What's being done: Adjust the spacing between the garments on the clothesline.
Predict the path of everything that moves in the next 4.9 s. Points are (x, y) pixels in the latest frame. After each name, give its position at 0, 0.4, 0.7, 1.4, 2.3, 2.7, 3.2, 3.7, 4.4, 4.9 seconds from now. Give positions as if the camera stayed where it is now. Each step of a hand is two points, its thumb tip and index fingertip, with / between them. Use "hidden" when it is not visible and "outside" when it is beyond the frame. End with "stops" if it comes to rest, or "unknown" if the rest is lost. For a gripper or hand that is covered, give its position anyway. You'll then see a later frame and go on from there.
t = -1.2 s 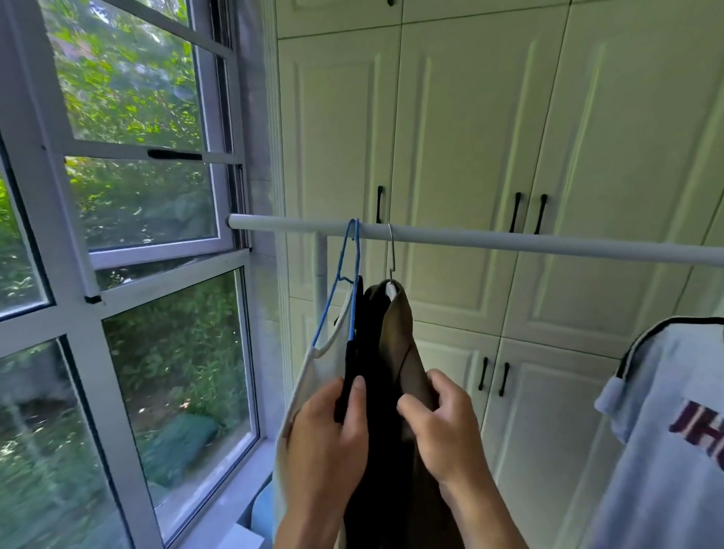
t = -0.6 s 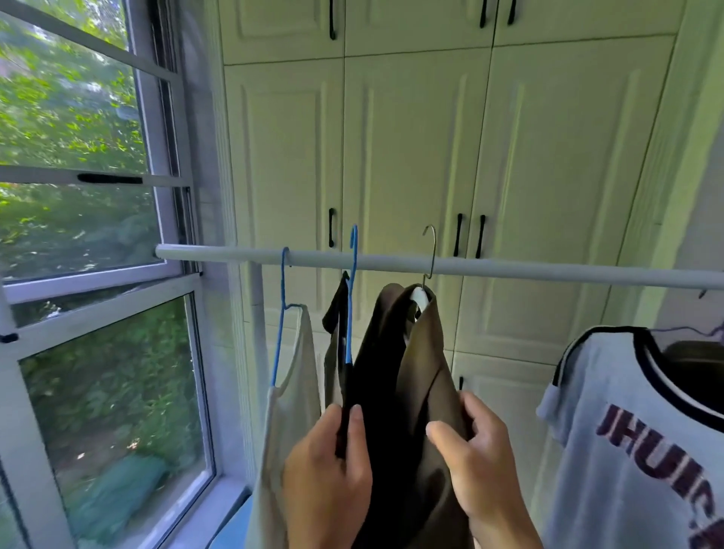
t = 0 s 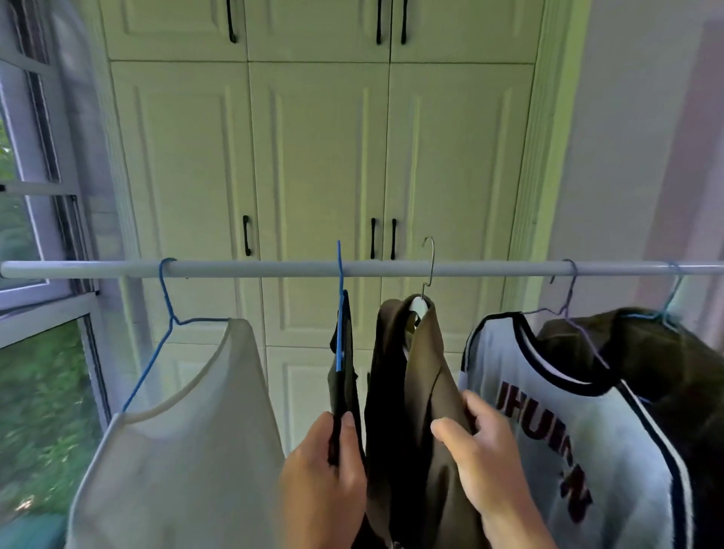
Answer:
white top on blue hanger: (187, 464) (187, 464) (187, 464) (187, 464) (187, 464) (187, 464) (187, 464) (176, 489) (252, 447) (295, 438)
black and grey shirt on blue hanger: (343, 408) (404, 401) (424, 400) (436, 411) (420, 422) (421, 423) (419, 446) (379, 437) (367, 420) (366, 421)
brown jacket on white hanger: (413, 430) (464, 427) (483, 428) (490, 439) (494, 441) (495, 437) (474, 413) stops
left hand: (347, 419)/(336, 463) (396, 416)/(389, 458) (421, 415)/(415, 455) (433, 428)/(435, 471) (414, 436)/(409, 479) (421, 444)/(412, 473) (305, 400)/(291, 408) (131, 410)/(127, 413) (253, 379)/(247, 402) (285, 382)/(286, 404)
right hand: (434, 427)/(438, 427) (481, 428)/(482, 422) (504, 430)/(507, 431) (508, 443)/(512, 441) (507, 433)/(511, 443) (507, 431)/(530, 434) (445, 421)/(454, 399) (366, 398)/(363, 385) (367, 372)/(371, 392) (367, 371)/(378, 390)

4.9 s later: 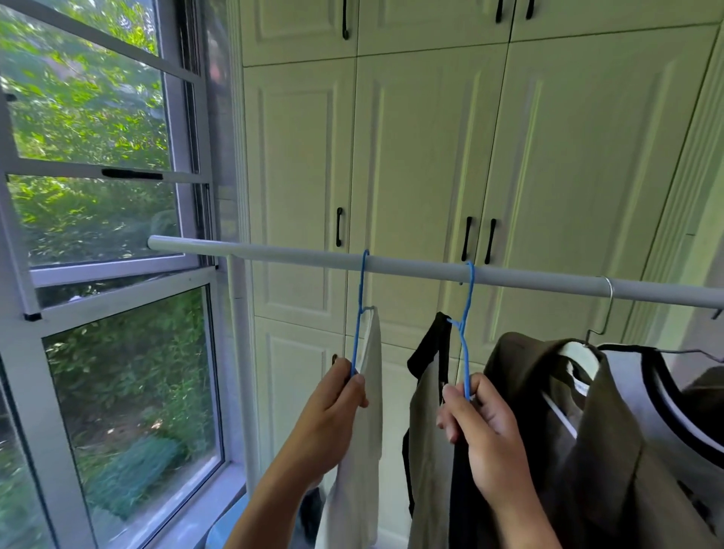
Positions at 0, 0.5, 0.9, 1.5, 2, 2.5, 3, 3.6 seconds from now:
white top on blue hanger: (362, 436) (366, 446) (357, 451) (362, 430) stops
black and grey shirt on blue hanger: (438, 441) (441, 448) (448, 458) (476, 474) (481, 455) (489, 466) (498, 468) (516, 481)
brown jacket on white hanger: (577, 453) (577, 453) (577, 453) (589, 498) (563, 489) (553, 494) stops
lettered jersey on purple hanger: (673, 441) (673, 441) (673, 441) (673, 441) (673, 441) (673, 441) outside outside
left hand: (357, 379)/(356, 401) (362, 383)/(363, 405) (361, 388)/(366, 395) (491, 430)/(459, 360) (469, 457)/(505, 400) (461, 458)/(484, 393) (462, 461)/(490, 395) (490, 502)/(484, 415)
right hand: (446, 386)/(455, 410) (436, 394)/(449, 414) (439, 404)/(438, 399) (616, 525)/(612, 422) (578, 518)/(597, 419) outside outside outside

